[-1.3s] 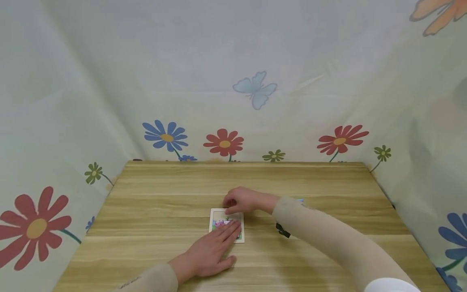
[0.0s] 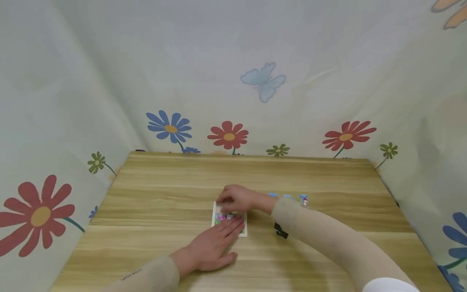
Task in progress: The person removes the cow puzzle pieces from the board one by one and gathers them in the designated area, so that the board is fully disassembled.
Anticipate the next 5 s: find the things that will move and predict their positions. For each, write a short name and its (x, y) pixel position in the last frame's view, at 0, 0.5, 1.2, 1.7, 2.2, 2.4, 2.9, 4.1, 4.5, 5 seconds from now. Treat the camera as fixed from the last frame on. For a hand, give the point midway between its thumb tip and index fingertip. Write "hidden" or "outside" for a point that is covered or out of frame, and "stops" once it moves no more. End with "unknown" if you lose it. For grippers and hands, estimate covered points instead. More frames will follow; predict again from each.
pink cow-snout puzzle piece: (220, 217) (220, 217) (220, 217) (219, 217) (219, 218) (220, 217) (220, 217) (221, 216) (230, 209) (247, 202)
right hand: (216, 205) (217, 212) (217, 214) (216, 213) (215, 213) (215, 213) (215, 213) (215, 211) (223, 203) (239, 197)

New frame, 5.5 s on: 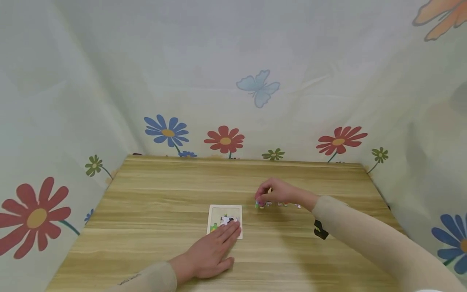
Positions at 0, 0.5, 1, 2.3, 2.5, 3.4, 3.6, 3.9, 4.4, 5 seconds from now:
pink cow-snout puzzle piece: (260, 204) (270, 210) stops
right hand: (252, 199) (261, 204) (261, 207) (252, 202) (242, 202) (220, 209) stops

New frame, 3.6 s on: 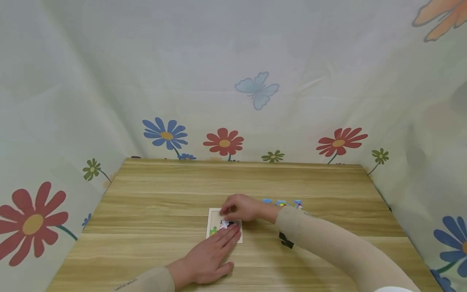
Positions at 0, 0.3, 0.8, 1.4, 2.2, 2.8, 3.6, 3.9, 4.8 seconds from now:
white cow-body puzzle piece: (225, 224) (225, 224) (225, 223) (225, 224) (225, 223) (225, 225) (229, 217) (238, 212) (277, 210)
right hand: (218, 214) (219, 217) (219, 216) (221, 215) (222, 215) (222, 215) (225, 206) (234, 201) (272, 200)

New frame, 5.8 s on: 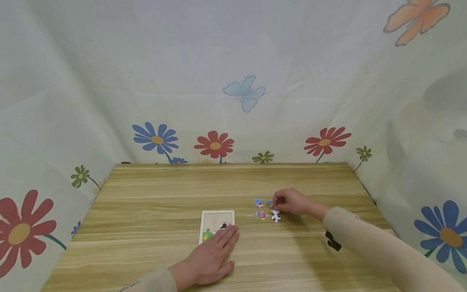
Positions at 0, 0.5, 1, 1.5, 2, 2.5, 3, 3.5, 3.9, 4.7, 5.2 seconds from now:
black-spotted cow puzzle piece: (226, 225) (226, 225) (226, 225) (226, 225) (226, 225) (226, 225) (225, 227) (226, 227) (225, 229) (237, 216) (252, 211)
left hand: (232, 244) (232, 244) (232, 244) (226, 251) (220, 252) stops
right hand: (269, 206) (268, 206) (247, 205) (227, 213) (221, 218) (221, 222) (221, 221) (221, 221) (220, 221) (232, 210) (247, 206)

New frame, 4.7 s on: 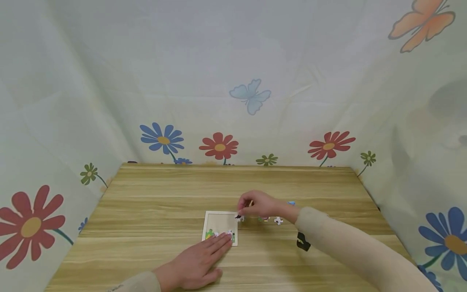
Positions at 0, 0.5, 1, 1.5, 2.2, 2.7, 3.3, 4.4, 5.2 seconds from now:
black-spotted cow puzzle piece: (240, 217) (255, 212) (269, 211) (283, 212) (296, 217) stops
right hand: (235, 211) (250, 207) (264, 205) (278, 206) (288, 212) (286, 211) (285, 213) (277, 208) (228, 212)

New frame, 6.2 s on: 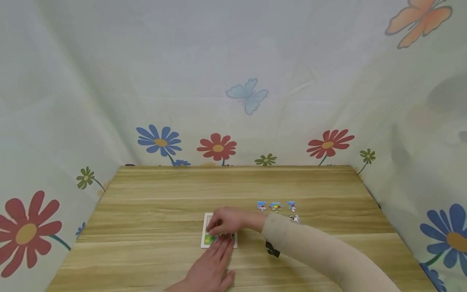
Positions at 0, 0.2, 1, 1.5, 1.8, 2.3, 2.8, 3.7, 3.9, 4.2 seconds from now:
green and yellow puzzle piece: (209, 238) (209, 238) (209, 238) (209, 239) (209, 239) (209, 239) (209, 239) (212, 233) (217, 226) (227, 222)
right hand: (206, 230) (206, 231) (205, 233) (205, 233) (204, 233) (204, 231) (203, 229) (207, 220) (213, 215) (222, 212)

